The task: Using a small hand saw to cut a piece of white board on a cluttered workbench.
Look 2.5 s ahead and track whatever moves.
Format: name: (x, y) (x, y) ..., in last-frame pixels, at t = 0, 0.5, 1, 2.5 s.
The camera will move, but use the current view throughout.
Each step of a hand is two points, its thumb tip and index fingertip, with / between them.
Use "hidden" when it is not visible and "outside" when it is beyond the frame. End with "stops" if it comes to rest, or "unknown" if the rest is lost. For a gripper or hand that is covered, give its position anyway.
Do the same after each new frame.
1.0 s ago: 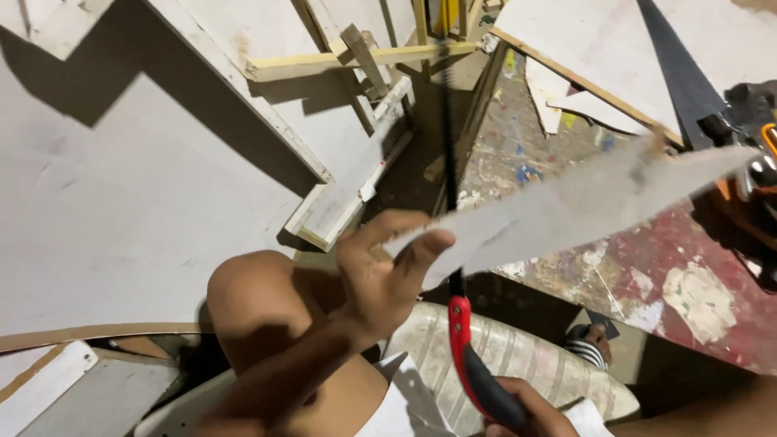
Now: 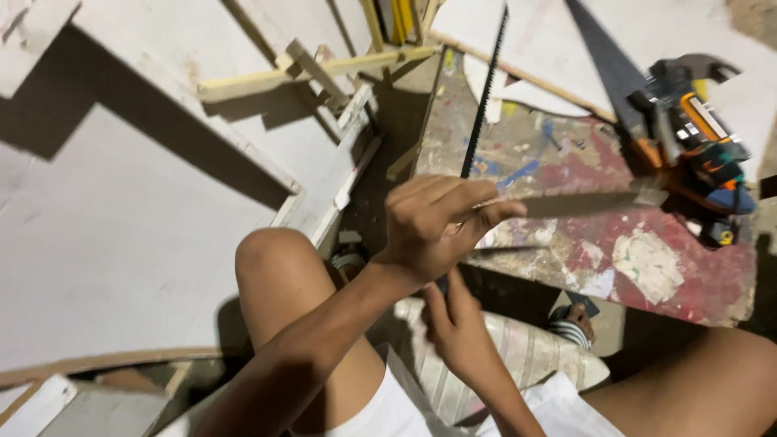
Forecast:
small hand saw with red and black handle: (469, 168) (478, 229) (660, 270) (647, 264)
white board piece: (559, 204) (549, 100) (588, 114) (484, 251)
left hand: (512, 203)/(498, 193) (473, 156)/(449, 151) (517, 148)/(478, 167) (479, 157)/(480, 213)
right hand: (425, 284)/(429, 291) (459, 270)/(463, 278) (580, 233)/(537, 256) (558, 229)/(562, 245)

